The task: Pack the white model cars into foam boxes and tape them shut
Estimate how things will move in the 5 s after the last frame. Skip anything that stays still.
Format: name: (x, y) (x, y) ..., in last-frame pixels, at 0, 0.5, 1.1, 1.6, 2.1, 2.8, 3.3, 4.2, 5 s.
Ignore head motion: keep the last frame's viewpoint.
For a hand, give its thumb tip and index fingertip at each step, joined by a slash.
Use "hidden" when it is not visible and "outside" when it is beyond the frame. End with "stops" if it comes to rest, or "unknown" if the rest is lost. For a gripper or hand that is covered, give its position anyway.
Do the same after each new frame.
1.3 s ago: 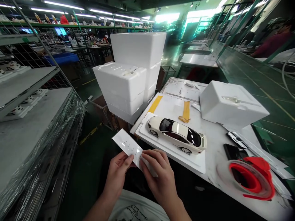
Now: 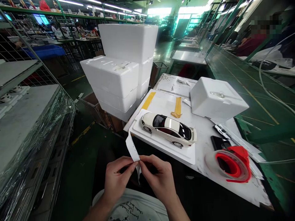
white model car on foam base: (167, 131) (167, 131) (167, 131) (167, 131) (167, 128) (165, 130) (165, 132) (157, 125) (157, 125)
white sticker sheet: (135, 156) (134, 153) (130, 153) (129, 153) (127, 154) (114, 156) (106, 156) (131, 172) (132, 157)
left hand: (138, 162)/(140, 159) (134, 158)/(135, 157) (125, 154)/(124, 151) (125, 154)/(124, 151) (123, 153)/(120, 150) (111, 145)/(112, 147) (101, 145)/(102, 148) (133, 161)/(132, 159) (134, 160)/(136, 167)
right hand: (140, 162)/(136, 159) (143, 163)/(141, 166) (171, 140)/(169, 142) (171, 139)/(170, 141) (175, 139)/(176, 146) (174, 172)/(178, 160) (176, 165)/(183, 158) (138, 168)/(141, 171) (162, 166)/(174, 155)

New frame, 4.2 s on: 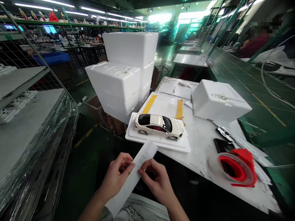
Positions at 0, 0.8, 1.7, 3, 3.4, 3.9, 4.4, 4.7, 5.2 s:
white sticker sheet: (134, 174) (134, 159) (150, 173) (136, 159) (136, 160) (137, 156) (125, 153) stops
left hand: (135, 162)/(134, 161) (136, 161)/(138, 169) (141, 172)/(145, 176) (142, 167)/(144, 167) (142, 169)/(146, 168) (139, 166)/(144, 168) (125, 157)/(126, 162) (127, 157)/(128, 161) (128, 157)/(128, 162)
right hand: (140, 169)/(143, 173) (164, 168)/(176, 157) (144, 173)/(141, 170) (146, 170)/(142, 165) (144, 169)/(141, 170) (144, 168)/(144, 172) (152, 134)/(151, 137) (152, 133)/(152, 135) (152, 131)/(152, 135)

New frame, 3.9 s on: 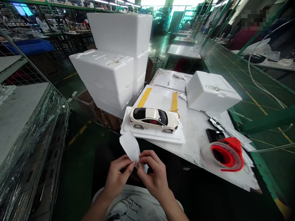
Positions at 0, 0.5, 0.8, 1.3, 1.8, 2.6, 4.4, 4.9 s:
white sticker sheet: (133, 151) (121, 148) (122, 149) (121, 148) (122, 150) (183, 103) (192, 114) hidden
white foam box lid: (103, 69) (103, 69) (103, 69) (103, 69) (103, 69) (103, 69) (130, 72) (156, 119)
left hand: (136, 161)/(141, 162) (120, 154)/(122, 158) (122, 154)/(123, 157) (123, 154)/(123, 158) (123, 155)/(124, 159) (126, 156)/(130, 155) (83, 91)/(83, 74) (122, 120)/(117, 105)
right hand: (141, 163)/(140, 167) (147, 129)/(147, 131) (148, 127)/(147, 129) (148, 126)/(148, 129) (148, 134)/(150, 137) (191, 104)/(189, 99) (195, 44)/(179, 68) (198, 99)/(186, 109)

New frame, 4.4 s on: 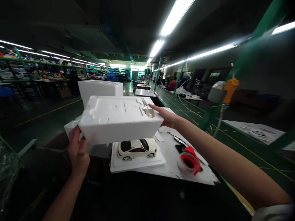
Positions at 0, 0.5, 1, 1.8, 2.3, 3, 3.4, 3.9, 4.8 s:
white foam box lid: (121, 120) (141, 146) (145, 146) (147, 138) stops
red tape dispenser: (189, 161) (189, 161) (189, 161) (191, 160) (188, 168) (162, 200) (177, 205) (180, 179) (189, 162)
strip of clear tape: hidden hidden hidden hidden hidden hidden (145, 193) (175, 190) (155, 190)
left hand: (85, 136)/(82, 123) (114, 154)/(107, 142) (119, 162)/(110, 152) unknown
right hand: (148, 104)/(145, 111) (160, 127)/(157, 134) (163, 137)/(158, 141) (190, 153)/(193, 153) (194, 172)/(194, 155) (172, 214)/(154, 193) (188, 214)/(170, 200) (190, 191)/(174, 175) (190, 156)/(192, 152)

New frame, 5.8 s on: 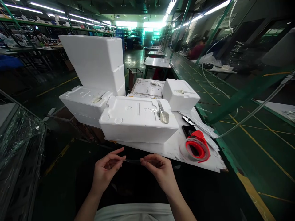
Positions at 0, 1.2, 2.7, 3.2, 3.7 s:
white foam box lid: (139, 119) (139, 119) hidden (134, 130) (143, 126)
strip of clear tape: (133, 161) (135, 143) hidden hidden hidden
left hand: (123, 160)/(122, 158) (125, 140)/(117, 149) unknown
right hand: (142, 161)/(142, 158) (146, 143)/(150, 141) (139, 150)/(136, 149) (156, 158)/(153, 156) (198, 143)/(202, 139)

